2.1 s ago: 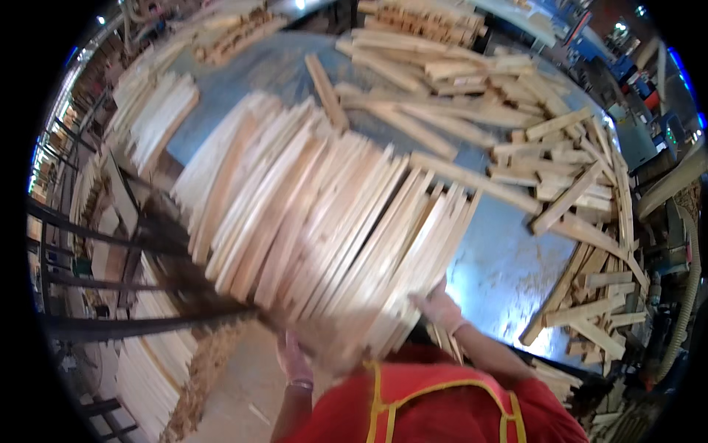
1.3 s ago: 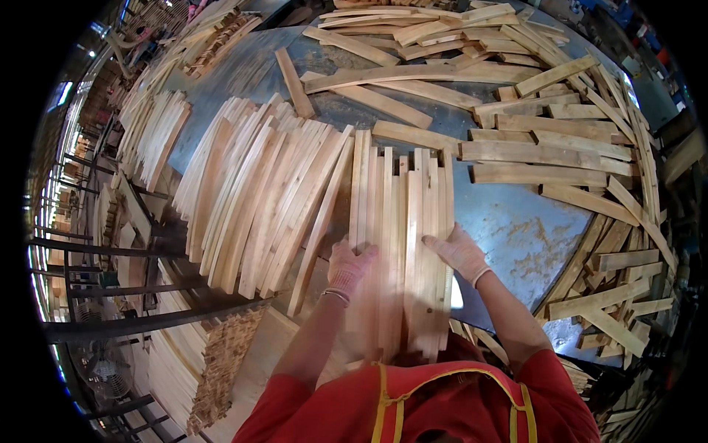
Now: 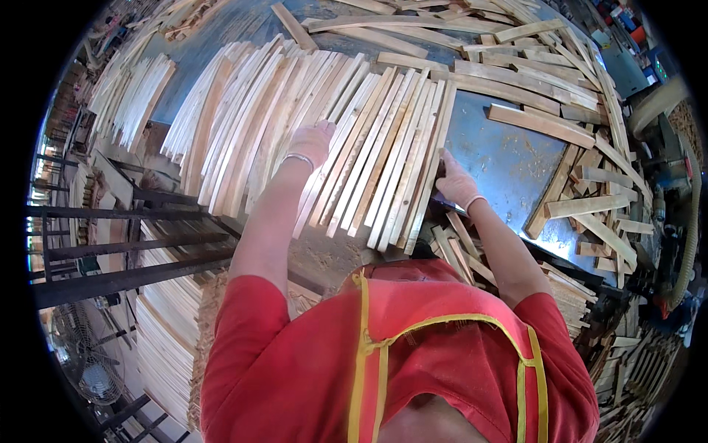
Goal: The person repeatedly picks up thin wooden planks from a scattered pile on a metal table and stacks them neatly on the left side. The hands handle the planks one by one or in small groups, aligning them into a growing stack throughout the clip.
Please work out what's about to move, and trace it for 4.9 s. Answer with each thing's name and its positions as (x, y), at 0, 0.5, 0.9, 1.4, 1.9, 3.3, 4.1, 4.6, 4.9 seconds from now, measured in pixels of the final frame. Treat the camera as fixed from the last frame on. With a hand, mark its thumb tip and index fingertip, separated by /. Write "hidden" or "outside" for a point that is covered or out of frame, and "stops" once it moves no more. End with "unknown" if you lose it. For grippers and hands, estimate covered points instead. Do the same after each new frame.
bundle of wooden planks: (382, 155) (358, 140) (358, 140) (358, 140) (339, 131) (362, 118) (359, 116) (348, 97) (343, 107)
curved tan plank: hidden hidden (398, 134) (370, 142) (404, 137) (432, 128) (424, 128) (437, 122) (403, 106)
left hand: (320, 142)/(330, 126) (336, 230)/(346, 240) (346, 209)/(353, 220) (333, 231)/(337, 231) (307, 210)/(320, 218) (398, 211)/(384, 180) (388, 175)/(386, 156) (348, 155)/(347, 127) (296, 163)/(290, 147)
right hand: (438, 181)/(444, 151) (419, 158)/(433, 138) (418, 187)/(428, 169) (354, 149)/(376, 127) (398, 166)/(412, 145) (428, 157)/(437, 137) (419, 163)/(419, 151) (435, 161)/(435, 147) (403, 144)/(406, 130)

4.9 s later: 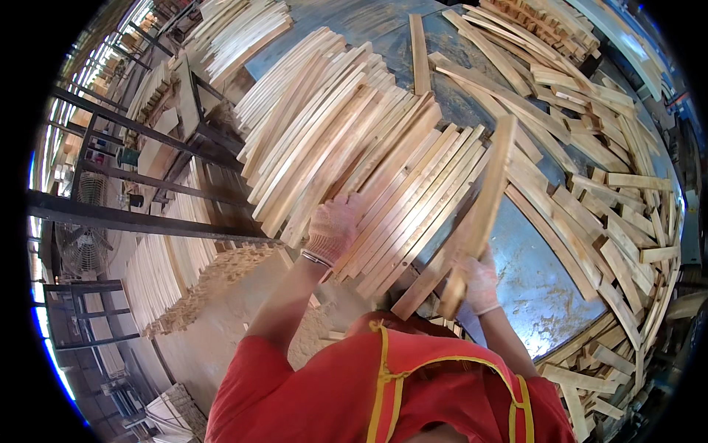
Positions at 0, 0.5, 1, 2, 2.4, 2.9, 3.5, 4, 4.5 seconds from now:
bundle of wooden planks: (415, 210) (415, 210) (417, 201) (360, 117) (345, 126) stops
curved tan plank: (482, 210) (377, 169) (379, 149) hidden hidden hidden hidden hidden hidden
pair of wooden planks: hidden hidden (542, 233) (542, 233) (539, 229) (481, 249) (389, 155) (360, 158) (360, 158)
left hand: (352, 217)/(354, 196) (387, 219)/(375, 199) (369, 219)/(358, 193) (320, 187)/(333, 167) (338, 175)/(353, 146) (404, 245)/(425, 215) (334, 181)/(332, 160) (298, 132)/(290, 121) (284, 114)/(284, 113)
right hand: (459, 254)/(470, 236) (416, 245)/(430, 221) (428, 236)/(447, 221) (330, 167)/(337, 162) (503, 200)/(512, 170) (510, 259)/(518, 255) (393, 152)/(405, 152) (386, 179)/(401, 172) (385, 191)/(401, 183)

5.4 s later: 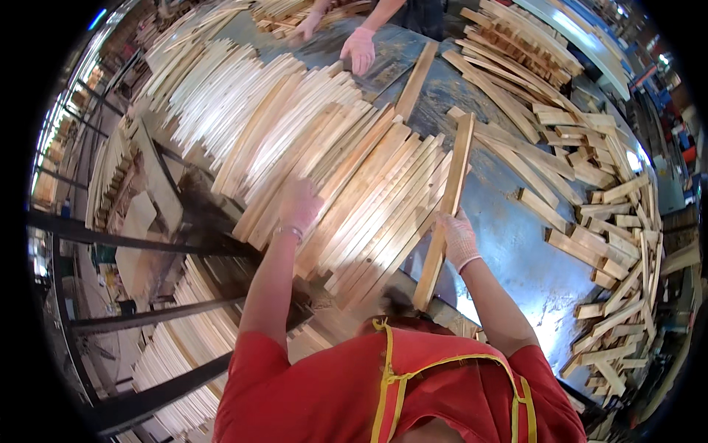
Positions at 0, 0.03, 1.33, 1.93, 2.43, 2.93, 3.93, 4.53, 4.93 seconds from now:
thin pale plank: hidden hidden hidden hidden hidden hidden (583, 309) (436, 230) (431, 240)
tan wooden plank: hidden hidden hidden hidden hidden hidden (598, 315) (598, 315) (533, 289)
left hand: (321, 200)/(312, 199) (326, 202)/(317, 201) (345, 218)/(338, 218) (340, 228)/(325, 229) (308, 196)/(299, 176) (453, 282)/(462, 257) (505, 314)/(513, 287) (395, 271)/(403, 246) (464, 299)/(464, 264)
right hand: (438, 213)/(442, 205) (439, 213)/(443, 205) (478, 275)/(477, 258) (573, 245)/(577, 222) (534, 270)/(538, 249) (572, 240)/(576, 226) (563, 309)/(583, 309) (516, 289)/(520, 278) (530, 296)/(538, 287)

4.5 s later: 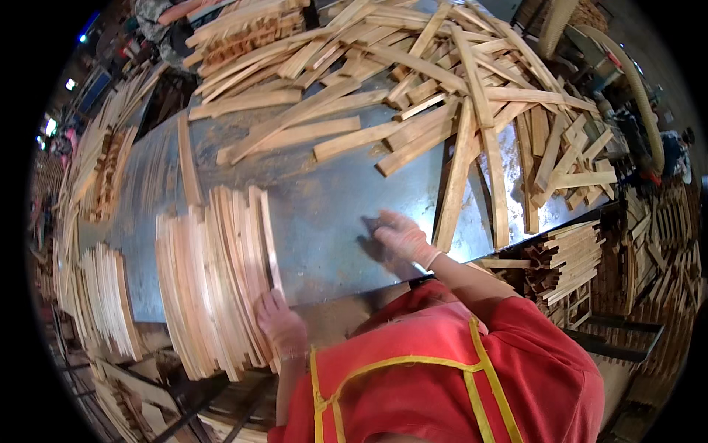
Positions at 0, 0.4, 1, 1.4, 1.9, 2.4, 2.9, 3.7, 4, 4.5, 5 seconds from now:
tan wooden plank: (455, 177) (409, 207) (312, 235) (277, 272) hidden hidden hidden hidden hidden hidden hidden
tan wooden plank: (496, 183) (496, 183) (400, 216) (351, 201) (287, 240) (280, 253) hidden hidden hidden hidden hidden
pale wide plank: hidden hidden (370, 112) (370, 112) (370, 112) (364, 107) (283, 215) (288, 266) (288, 266) hidden hidden
thin yellowish plank: hidden hidden hidden hidden (510, 169) (485, 205) (445, 225) (380, 247) (384, 206) (365, 218) (292, 260)
golden wooden plank: hidden hidden (472, 156) (472, 156) (456, 182) (413, 232) (413, 232) (413, 232) (368, 240) (325, 275) (286, 264)
left hand: (286, 310)/(270, 291) (351, 280)/(323, 256) (319, 279)/(301, 256) (310, 281)/(292, 261) (289, 284)/(270, 265) (357, 173)/(339, 152) (303, 279)/(296, 276) (368, 302)/(339, 277) (382, 288)/(358, 262) (334, 304)/(328, 288) (311, 305)/(285, 285)
right hand: (381, 231)/(383, 214) (411, 216)/(416, 199) (433, 247)/(429, 210) (349, 205)/(356, 182) (426, 177)/(433, 161) (478, 191)/(496, 173) (446, 196)/(443, 184) (362, 219)/(362, 205) (400, 219)/(390, 183) (350, 203)/(352, 184) (345, 177)/(353, 156)

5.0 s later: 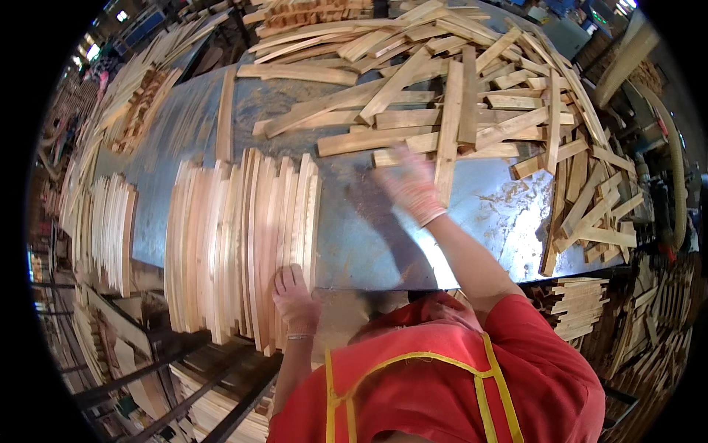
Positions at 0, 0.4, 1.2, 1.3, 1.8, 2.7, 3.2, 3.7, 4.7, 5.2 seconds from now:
long pinkish plank: (448, 133) (424, 155) (375, 209) (360, 222) (317, 234) hidden hidden hidden hidden hidden
brownish curved plank: (468, 94) (468, 94) (441, 202) (410, 227) (325, 236) hidden hidden hidden hidden hidden
small bunch of planks: hidden hidden (508, 206) (508, 206) (508, 206) (479, 207) (340, 259) (369, 229) hidden hidden
pale knotted plank: hidden (447, 162) (447, 162) (447, 162) (447, 162) (447, 162) (447, 162) (432, 184) (373, 245) (362, 231)
pinkish wooden plank: hidden hidden hidden hidden hidden hidden (519, 221) (519, 221) (519, 221) (486, 251)
left hand: (317, 287)/(296, 261) (388, 248)/(362, 215) (386, 289)/(385, 283) (373, 300)/(368, 293) (326, 290)/(304, 265) (417, 262)/(407, 238) (363, 327)/(339, 299) (351, 289)/(335, 266) (370, 324)/(357, 302) (358, 291)/(346, 265)
right hand: (388, 171)/(401, 152) (420, 212)/(427, 188) (432, 238)/(444, 209) (399, 272)/(409, 240) (420, 206)/(425, 194) (476, 215)/(478, 205) (349, 235)/(352, 219) (417, 199)/(411, 188) (371, 280)/(389, 246) (463, 263)/(463, 237)

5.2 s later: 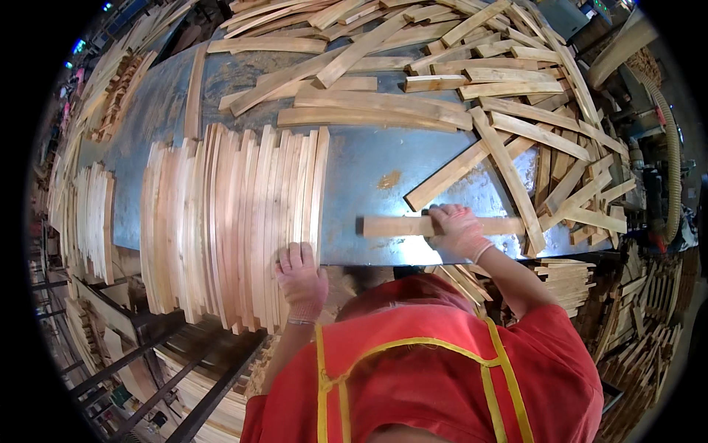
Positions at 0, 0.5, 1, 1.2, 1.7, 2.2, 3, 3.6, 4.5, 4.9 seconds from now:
pinkish wooden plank: (442, 226) (382, 129) (333, 197) hidden hidden hidden hidden hidden hidden hidden
pale curved plank: (382, 101) (356, 109) (366, 178) (344, 231) (328, 223) hidden hidden hidden hidden hidden
pale wooden plank: (512, 177) (512, 177) (512, 177) (512, 177) (460, 204) (366, 188) (333, 224) hidden hidden hidden
tan wooden plank: hidden (444, 142) (444, 142) (444, 142) (444, 142) (442, 150) (348, 230) hidden hidden hidden
golden wooden plank: (456, 169) (456, 169) (456, 169) (456, 169) (456, 169) (456, 169) (456, 185) (354, 171) (354, 213) (351, 219)
pair of curved planks: hidden hidden (373, 112) (373, 112) (373, 112) (373, 112) (373, 112) (336, 125) (428, 183) (395, 208)
left hand: (320, 268)/(305, 242) (357, 217)/(337, 204) (330, 246)/(310, 223) (344, 243)/(322, 217) (363, 248)/(346, 213) (352, 240)/(337, 216) (352, 281)/(334, 261) (385, 226)/(354, 200) (359, 262)/(343, 233) (361, 259)/(339, 232)
right hand: (432, 237)/(431, 209) (364, 159)/(368, 124) (377, 237)/(375, 208) (357, 306)/(356, 279) (453, 220)/(461, 191) (444, 160)/(432, 139) (455, 188)/(443, 169) (371, 137)/(367, 98) (466, 221)/(466, 197) (395, 237)/(407, 204)

